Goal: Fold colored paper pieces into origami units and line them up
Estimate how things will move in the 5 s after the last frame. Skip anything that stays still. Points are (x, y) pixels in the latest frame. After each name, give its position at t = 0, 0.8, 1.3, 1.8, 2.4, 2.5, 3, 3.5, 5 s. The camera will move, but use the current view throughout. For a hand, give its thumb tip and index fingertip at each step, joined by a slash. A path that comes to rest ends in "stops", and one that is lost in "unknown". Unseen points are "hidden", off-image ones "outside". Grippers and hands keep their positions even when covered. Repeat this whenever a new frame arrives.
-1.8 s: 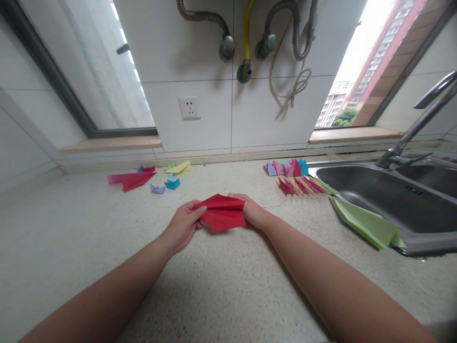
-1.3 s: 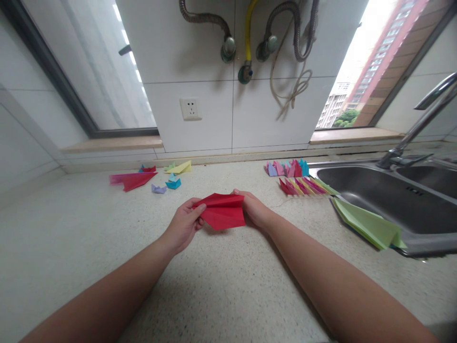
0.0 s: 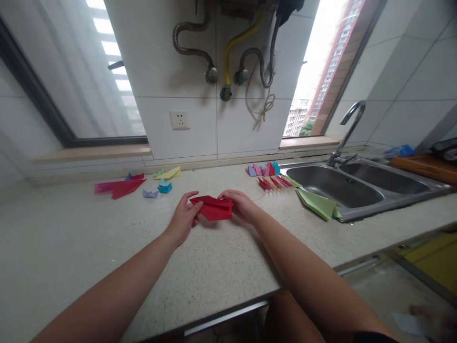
red paper airplane: (214, 207) (222, 206) (215, 208) (216, 213) (215, 212) (215, 214) (221, 214) (222, 214) (220, 209)
left hand: (203, 203)/(199, 193) (210, 214)/(209, 208) (209, 210)/(206, 205) (209, 210)/(205, 209) (211, 211)/(204, 199) (212, 212)/(210, 205) (207, 208)/(211, 207) (205, 206)/(212, 208) (213, 213)/(217, 219)
right hand: (223, 194)/(220, 199) (228, 201)/(226, 194) (226, 205)/(223, 204) (223, 211)/(222, 211) (222, 214)/(219, 207) (222, 214)/(219, 209) (227, 212)/(225, 212) (228, 212)/(227, 211) (228, 208)/(227, 208)

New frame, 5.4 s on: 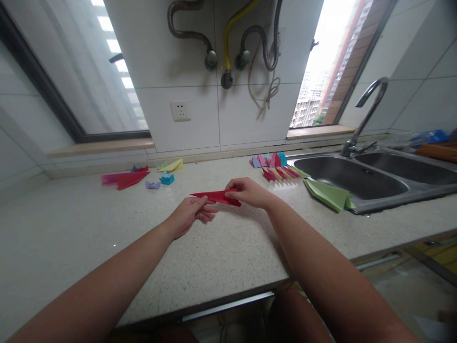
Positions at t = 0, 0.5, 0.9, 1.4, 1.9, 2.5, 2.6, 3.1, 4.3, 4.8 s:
red paper airplane: (218, 197) (215, 199) (216, 198) (214, 198) (217, 198) (216, 199) (215, 198) (213, 198) (211, 203) (209, 202)
left hand: (208, 196)/(216, 205) (204, 193)/(213, 201) (204, 193)/(214, 199) (203, 194)/(213, 198) (209, 200)/(214, 203) (202, 195)/(209, 198) (201, 193)/(208, 195) (199, 189)/(208, 194) (203, 194)/(211, 194) (203, 192)/(210, 193)
right hand: (227, 195)/(226, 195) (224, 200)/(222, 198) (223, 191)/(224, 198) (225, 195)/(224, 197) (222, 196)/(224, 200) (227, 193)/(221, 187) (229, 196)/(219, 184) (222, 198)/(212, 187) (216, 201)/(208, 193) (216, 199)/(208, 192)

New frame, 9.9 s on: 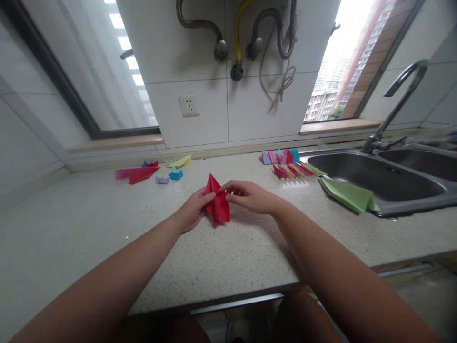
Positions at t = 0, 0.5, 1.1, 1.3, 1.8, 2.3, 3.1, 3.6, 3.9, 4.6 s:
red paper airplane: (217, 202) (216, 202) (213, 203) (213, 203) (209, 204) (213, 210) (214, 221) (222, 205) (222, 204) (219, 202)
left hand: (216, 194)/(220, 190) (212, 197)/(219, 190) (211, 198)/(217, 190) (211, 198)/(217, 189) (211, 194)/(219, 188) (217, 193)/(224, 195) (219, 196)/(225, 215) (219, 196)/(223, 195) (217, 193)/(217, 195) (215, 191)/(215, 192)
right hand: (227, 198)/(220, 193) (227, 197)/(219, 193) (227, 198)/(220, 194) (227, 198)/(220, 194) (227, 197)/(219, 191) (223, 193)/(225, 185) (221, 194)/(221, 197) (231, 180)/(233, 185) (232, 180)/(235, 185) (226, 185)/(229, 188)

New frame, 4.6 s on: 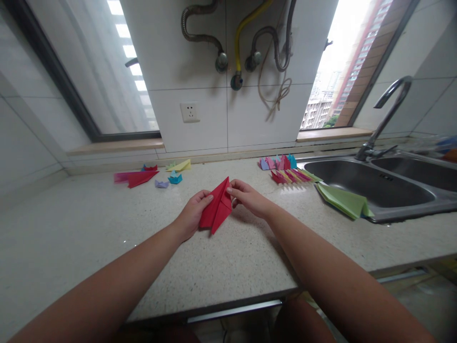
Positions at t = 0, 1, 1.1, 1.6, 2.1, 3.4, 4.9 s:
red paper airplane: (218, 207) (221, 208) (222, 208) (222, 210) (221, 203) (221, 201) (363, 195)
left hand: (215, 196)/(215, 196) (224, 204)/(224, 200) (224, 205)/(224, 201) (225, 207)/(226, 203) (219, 198)/(225, 200) (221, 199)/(225, 199) (308, 239)/(309, 240)
right hand: (226, 190)/(228, 192) (224, 193)/(225, 190) (224, 193)/(226, 194) (224, 194)/(227, 196) (229, 185)/(228, 191) (228, 194)/(232, 189) (365, 189)/(354, 188)

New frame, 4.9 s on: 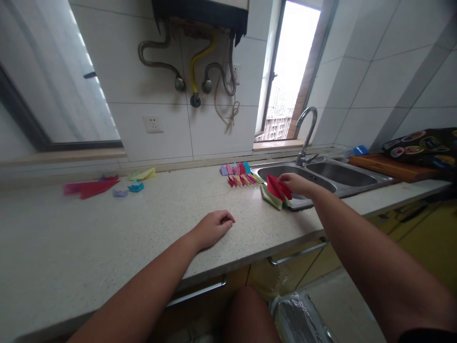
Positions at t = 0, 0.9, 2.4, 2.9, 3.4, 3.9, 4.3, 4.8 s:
red paper airplane: (278, 189) (271, 194) (265, 193) stops
small lavender origami boat: (120, 193) (120, 193) (119, 190) (125, 187) (166, 200) (164, 204) (162, 204) (161, 201)
left hand: (232, 223)/(234, 225) (231, 224)/(234, 226) (122, 193)/(115, 183) (126, 191)/(125, 187) (161, 204)/(163, 199) (160, 209)/(161, 201) (161, 208)/(163, 202) (158, 204)/(160, 202)
right hand: (282, 185)/(277, 185) (272, 192)/(271, 189) (171, 202)/(171, 197) (172, 203)/(172, 198) (170, 203)/(170, 195) (167, 209)/(165, 202) (165, 207)/(162, 202) (162, 204)/(160, 201)

